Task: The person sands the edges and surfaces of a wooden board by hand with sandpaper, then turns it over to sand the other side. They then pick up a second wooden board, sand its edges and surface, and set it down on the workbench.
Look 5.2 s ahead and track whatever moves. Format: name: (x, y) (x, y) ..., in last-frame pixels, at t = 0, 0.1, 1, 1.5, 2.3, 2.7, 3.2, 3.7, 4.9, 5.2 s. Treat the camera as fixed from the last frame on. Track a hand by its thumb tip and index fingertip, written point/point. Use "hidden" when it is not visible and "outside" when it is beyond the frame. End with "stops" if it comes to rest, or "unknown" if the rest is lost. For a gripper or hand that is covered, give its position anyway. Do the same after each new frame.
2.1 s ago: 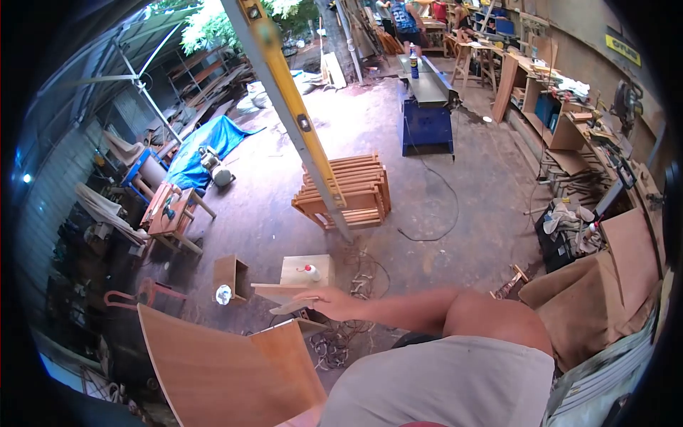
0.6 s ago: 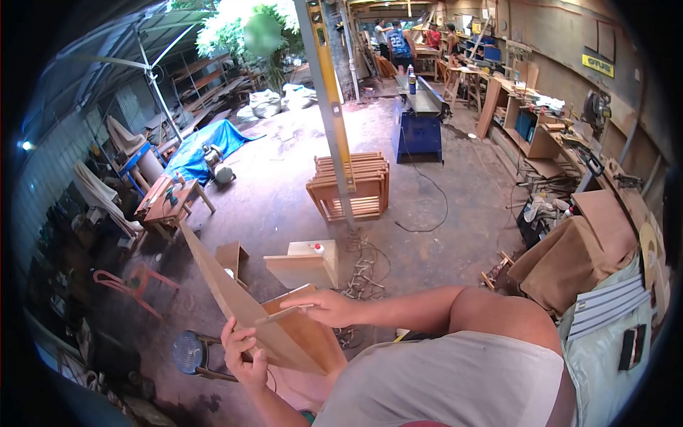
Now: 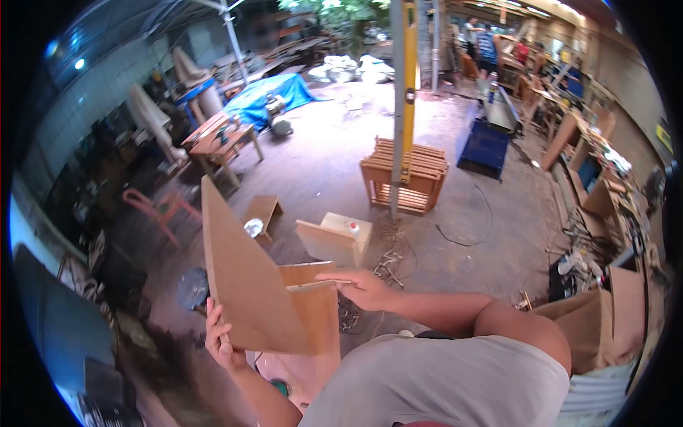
large plywood board: (248, 280) (246, 286) (227, 313) (222, 300) (221, 304) (212, 304) (231, 327) (222, 302) (233, 262) (238, 244)
half-round folded sandpaper disc: (312, 285) (309, 288) (231, 323) (212, 338) (200, 343) (219, 330) (220, 301) (207, 340) (198, 175) (204, 169)
left hand: (227, 344)/(233, 327) (224, 345)/(231, 327) (234, 331)/(216, 318) (234, 331)/(212, 313) (240, 333)/(223, 315) (235, 332)/(206, 312) (223, 337)/(205, 324) (204, 349)/(209, 337) (224, 328)/(206, 307) (219, 301)/(216, 306)
right hand: (340, 288)/(320, 276) (338, 289)/(317, 278) (260, 321)/(235, 320) (253, 338)/(226, 350) (244, 342)/(219, 353) (263, 334)/(235, 341) (254, 304)/(224, 308) (236, 337)/(214, 345) (218, 185)/(202, 179) (216, 167)/(204, 166)

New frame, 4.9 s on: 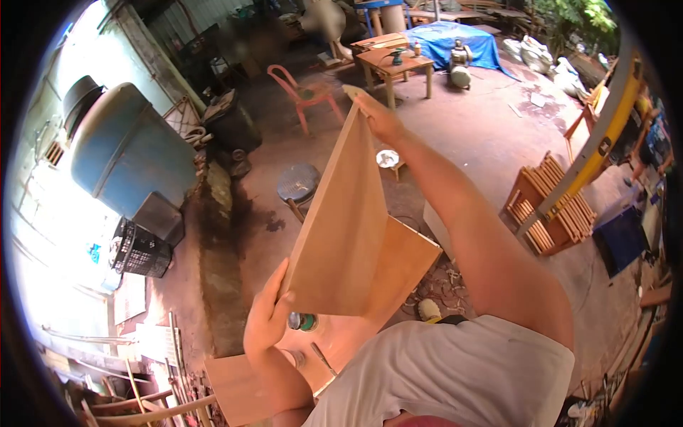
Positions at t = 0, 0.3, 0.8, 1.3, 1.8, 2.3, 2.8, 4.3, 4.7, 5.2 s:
large plywood board: (341, 230) (360, 205) (361, 197) (361, 216) (340, 252) (330, 242) (326, 254) (343, 234) (338, 228) (333, 230)
half-round folded sandpaper disc: (353, 95) (365, 89) (355, 99) (326, 180) (307, 239) (262, 281) (338, 145) (415, 164) (416, 246) (413, 257)
left hand: (289, 293)/(283, 261) (301, 263)/(295, 263) (306, 240)/(296, 248) (300, 254)/(291, 250) (292, 294)/(282, 300) (299, 292)/(293, 292) (284, 289)/(276, 284) (280, 285)/(274, 290) (290, 299)/(281, 298) (307, 298)/(301, 297)
right hand: (372, 117)/(356, 101) (378, 95)/(365, 87) (365, 102)/(351, 101) (340, 171)/(321, 175) (314, 235)/(295, 236) (281, 275)/(256, 274) (367, 154)/(351, 141) (427, 165)/(422, 165) (415, 241)/(416, 240) (384, 164)/(386, 157)

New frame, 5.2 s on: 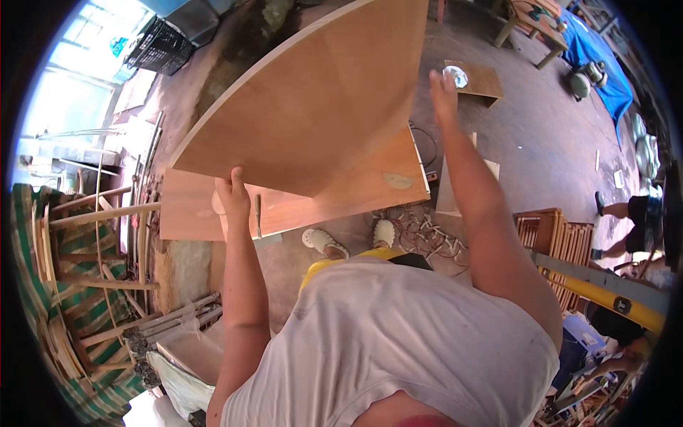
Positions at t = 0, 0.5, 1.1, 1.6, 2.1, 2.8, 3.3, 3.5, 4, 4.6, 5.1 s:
large plywood board: (315, 107) (318, 99) (312, 84) (306, 106) (267, 142) (353, 82) (256, 77) (225, 87) (212, 133) (252, 139) (268, 136)
left hand: (238, 167)/(239, 160) (262, 167)/(259, 162) (182, 169)/(172, 176) (128, 171)/(139, 167) (126, 217)/(135, 194) (158, 188)/(165, 177) (203, 190)/(213, 171) (213, 183)/(224, 163) (173, 217)/(181, 190) (165, 221)/(174, 196) (179, 213)/(189, 187)
right hand: (430, 76)/(442, 72) (418, 36)/(411, 38) (462, 102)/(446, 92) (457, 143)/(440, 127) (437, 162)/(419, 142) (474, 168)/(463, 143) (465, 83)/(447, 74) (382, 39)/(381, 46) (227, 96)/(269, 61) (366, 32)/(354, 42) (399, 36)/(379, 44)

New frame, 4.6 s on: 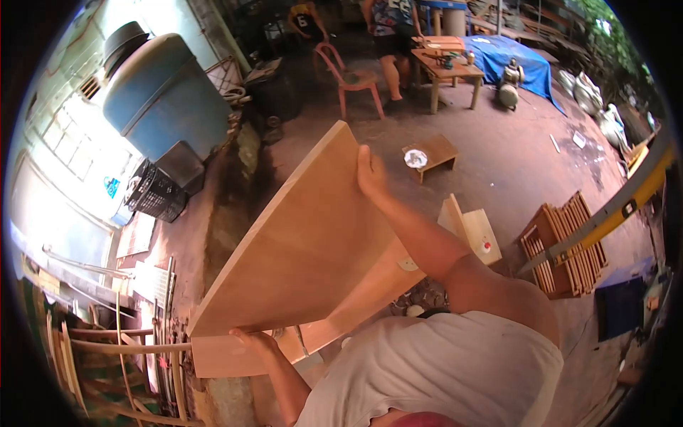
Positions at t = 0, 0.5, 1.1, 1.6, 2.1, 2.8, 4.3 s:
large plywood board: (304, 246) (313, 242) (326, 235) (333, 224) (330, 229) (336, 236) (341, 230)
left hand: (230, 334)/(227, 316) (245, 323)/(243, 306) (219, 316)/(221, 302) (215, 301)/(212, 290) (213, 316)/(207, 295) (235, 322)/(236, 304) (248, 278)/(241, 274)
right hand: (363, 148)/(353, 158) (379, 144)/(365, 155) (388, 143)/(379, 155) (384, 121)/(371, 136) (382, 149)/(372, 154) (389, 128)/(373, 130) (384, 132)/(378, 128)

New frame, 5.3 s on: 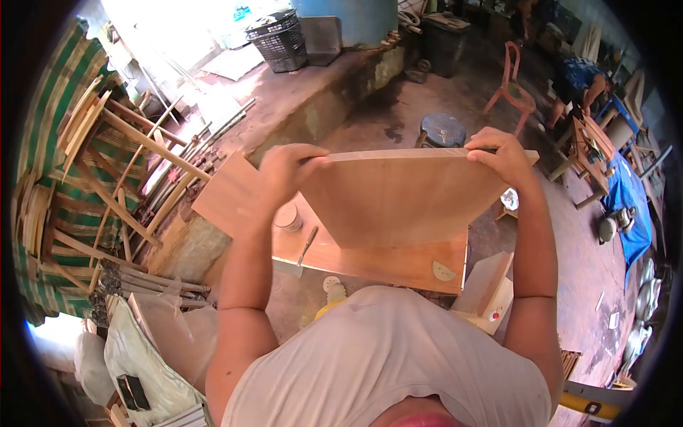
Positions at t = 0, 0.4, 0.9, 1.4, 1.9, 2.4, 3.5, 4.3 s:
large plywood board: (400, 194) (386, 193) (425, 193) (441, 192) (429, 197) (427, 190) (434, 199) (434, 201)
left hand: (327, 162)/(324, 154) (295, 161)/(302, 159) (282, 172)/(301, 159) (279, 163)/(288, 162) (280, 156)/(291, 160) (345, 298)/(349, 299) (321, 307)/(323, 306) (336, 164)/(335, 154)
right hand: (471, 158)/(472, 148) (449, 156)/(450, 147) (299, 167)/(309, 164) (337, 171)/(339, 165) (449, 164)/(450, 156) (447, 157)/(448, 149) (451, 164)/(451, 155) (492, 161)/(492, 151)

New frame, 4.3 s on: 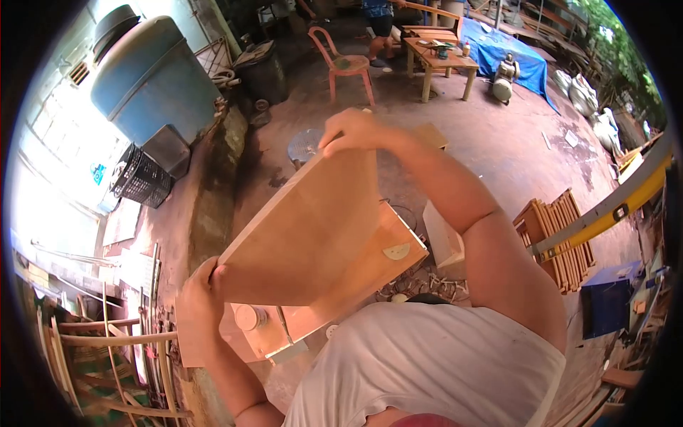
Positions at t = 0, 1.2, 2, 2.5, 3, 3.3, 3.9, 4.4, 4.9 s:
large plywood board: (309, 230) (312, 226) (313, 226) (294, 242) (292, 245) (291, 240) (314, 230) (314, 234) (241, 148)
left hand: (221, 267)/(216, 260) (230, 308)/(239, 297) (204, 302)/(208, 291) (203, 292)/(202, 287) (219, 300)/(221, 290) (198, 297)/(199, 284) (260, 307)/(267, 305) (280, 304)/(272, 300) (210, 276)/(219, 261)
right hand: (328, 156)/(324, 147) (378, 149)/(365, 148) (379, 147)/(370, 155) (376, 147)/(366, 149) (378, 144)/(367, 145) (375, 147)/(365, 149) (383, 157)/(374, 163) (383, 176)/(373, 181) (364, 114)/(354, 116)

